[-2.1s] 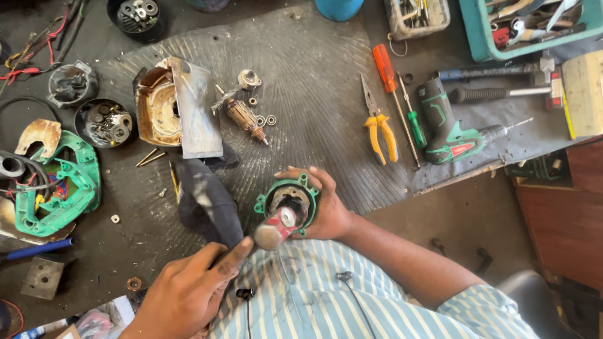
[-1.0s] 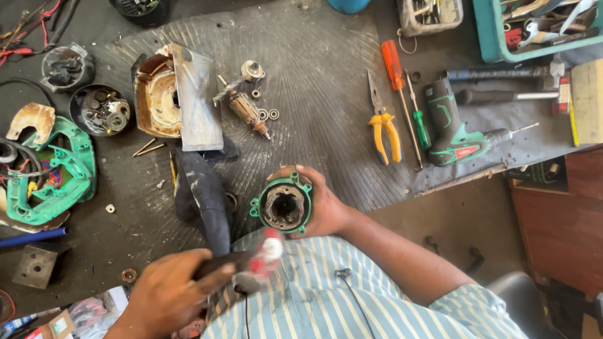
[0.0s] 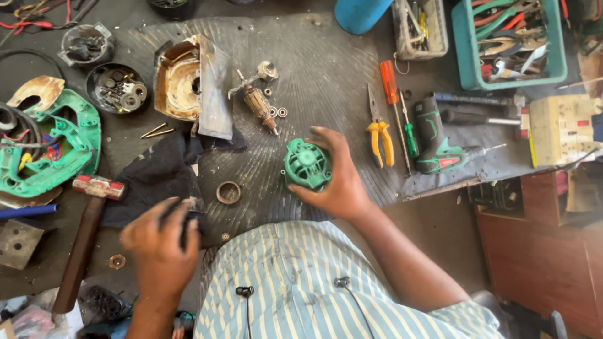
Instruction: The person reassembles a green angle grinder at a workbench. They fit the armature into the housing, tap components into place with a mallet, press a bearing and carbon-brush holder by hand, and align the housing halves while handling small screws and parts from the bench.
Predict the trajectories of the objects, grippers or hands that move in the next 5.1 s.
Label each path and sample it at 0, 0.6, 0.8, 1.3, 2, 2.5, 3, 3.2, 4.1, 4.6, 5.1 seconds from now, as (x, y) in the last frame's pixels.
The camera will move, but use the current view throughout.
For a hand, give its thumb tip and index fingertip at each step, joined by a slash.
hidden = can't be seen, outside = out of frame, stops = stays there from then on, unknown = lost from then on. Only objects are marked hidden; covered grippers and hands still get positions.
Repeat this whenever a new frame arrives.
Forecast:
red-headed hammer with wooden handle: (89, 221) (81, 213) (65, 211) (217, 237) (275, 192) (282, 192) (253, 173) (228, 194) (219, 180) (189, 183) (193, 182)
green cylindrical motor housing: (307, 165) (278, 181) (274, 181) (275, 178) (283, 174) stops
orange-handled screwdriver: (394, 105) (394, 105) (394, 105) (394, 105) (394, 105) (394, 105) (394, 105) (394, 105) (394, 105) (393, 104) (514, 95)
left hand: (190, 221)/(182, 201) (94, 230)/(64, 227) (63, 228)/(52, 223) (190, 257)/(203, 232) (247, 218)/(275, 190) (245, 221)/(278, 194) (219, 211)/(246, 176) (226, 208)/(237, 184) (207, 213)/(206, 177) (192, 212)/(176, 184) (196, 210)/(180, 179)
right hand: (291, 188)/(316, 131) (269, 206)/(277, 155) (259, 209)/(280, 149) (258, 198)/(273, 153) (270, 196)/(283, 150) (276, 196)/(280, 158) (279, 200)/(279, 160) (279, 201)/(278, 160) (313, 185)/(300, 146) (398, 115)/(408, 115) (499, 92)/(494, 89)

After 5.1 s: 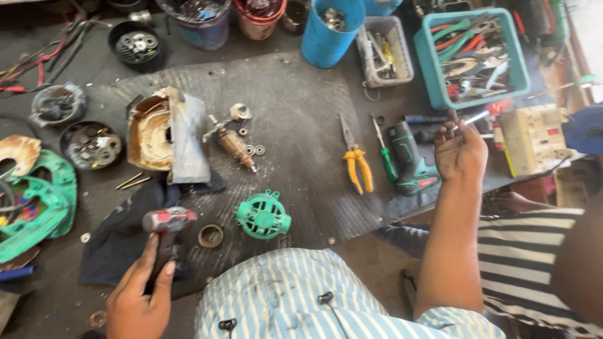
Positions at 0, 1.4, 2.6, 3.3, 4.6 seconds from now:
red-headed hammer with wooden handle: (166, 239) (228, 240) (234, 267) (179, 249) (222, 250)
green cylindrical motor housing: (263, 216) (265, 217) (260, 217) (278, 226) (294, 178)
left hand: (173, 265)/(154, 235) (205, 263)/(229, 229) (226, 275)/(239, 242) (191, 275)/(168, 245) (232, 268)/(220, 241)
right hand: (464, 117)/(460, 114) (257, 241)/(261, 194) (258, 241)/(261, 196) (295, 195)/(264, 219) (317, 156)/(291, 151)

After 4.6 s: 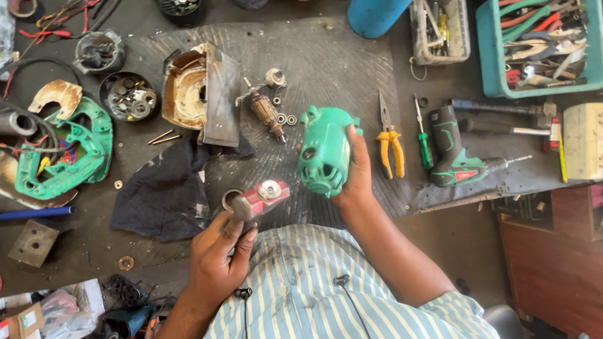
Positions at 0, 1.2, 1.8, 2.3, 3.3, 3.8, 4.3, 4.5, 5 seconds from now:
red-headed hammer with wooden handle: (249, 211) (299, 222) (295, 223) (299, 222) (156, 206) (142, 203) stops
green cylindrical motor housing: (325, 151) (326, 147) (323, 146) (332, 150) (308, 206) (311, 205) (306, 204) stops
left hand: (254, 231)/(247, 203) (286, 269)/(288, 246) (284, 268)/(285, 241) (285, 248)/(293, 236) (160, 226)/(155, 205) (198, 231)/(205, 213) (142, 216)/(142, 199) (104, 169)/(101, 152) (136, 148)/(127, 148)
right hand: (353, 130)/(326, 122) (357, 120)/(317, 116) (355, 121)/(313, 117) (371, 120)/(323, 115) (295, 233)/(342, 191) (299, 236)/(340, 186) (316, 249)/(360, 186) (307, 237)/(354, 192) (318, 253)/(341, 244)

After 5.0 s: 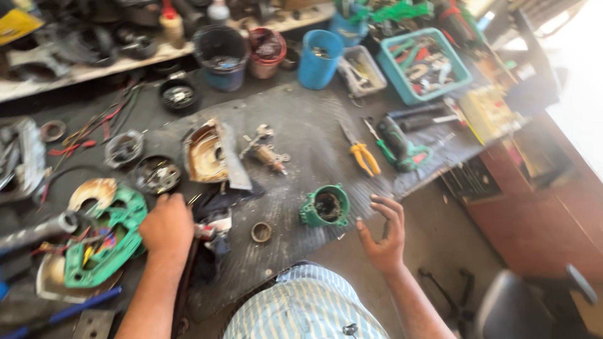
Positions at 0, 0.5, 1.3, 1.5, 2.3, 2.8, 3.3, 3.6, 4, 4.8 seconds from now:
long brass screw: (195, 200) (192, 201) hidden hidden (356, 197) (333, 193) (332, 199) (334, 199) hidden hidden
left hand: (187, 202)/(179, 205) (194, 213)/(178, 208) (202, 206)/(184, 207) (208, 197)/(196, 198) (372, 197)/(373, 174) (347, 195)/(342, 181) (336, 198)/(340, 185) (338, 197)/(342, 186) (340, 198)/(343, 186) (346, 198)/(340, 191)
right hand: (359, 221)/(373, 204) (368, 233)/(380, 217) (366, 191)/(371, 178) (372, 184)/(375, 172) (371, 190)/(371, 177) (366, 187)/(369, 180) (362, 187)/(362, 180) (363, 189)/(362, 182) (364, 190)/(364, 182) (367, 194)/(365, 184)

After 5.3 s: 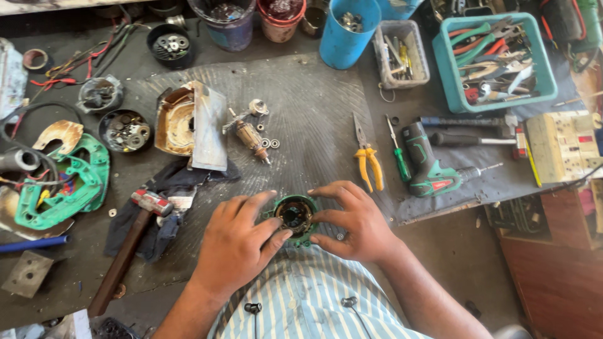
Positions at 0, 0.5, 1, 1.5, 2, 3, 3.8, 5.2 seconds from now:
green cylindrical motor housing: (295, 217) (295, 217) (295, 217) (295, 217) (295, 217) (295, 218) (301, 235) hidden
green-handled screwdriver: (398, 153) (398, 153) (398, 153) (398, 153) (400, 159) (265, 215) (279, 224) hidden
left hand: (289, 236)/(277, 222) (285, 231)/(274, 225) (286, 232)/(275, 226) (289, 233)/(281, 211) (274, 229)/(268, 204) (276, 224)/(256, 197) (291, 244)/(298, 218) (269, 266)/(279, 248)
right hand: (314, 240)/(316, 219) (305, 244)/(308, 218) (306, 246)/(309, 198) (356, 189)/(367, 166) (395, 172)/(409, 167) (289, 254)/(298, 182) (287, 253)/(292, 188) (271, 236)/(276, 219)

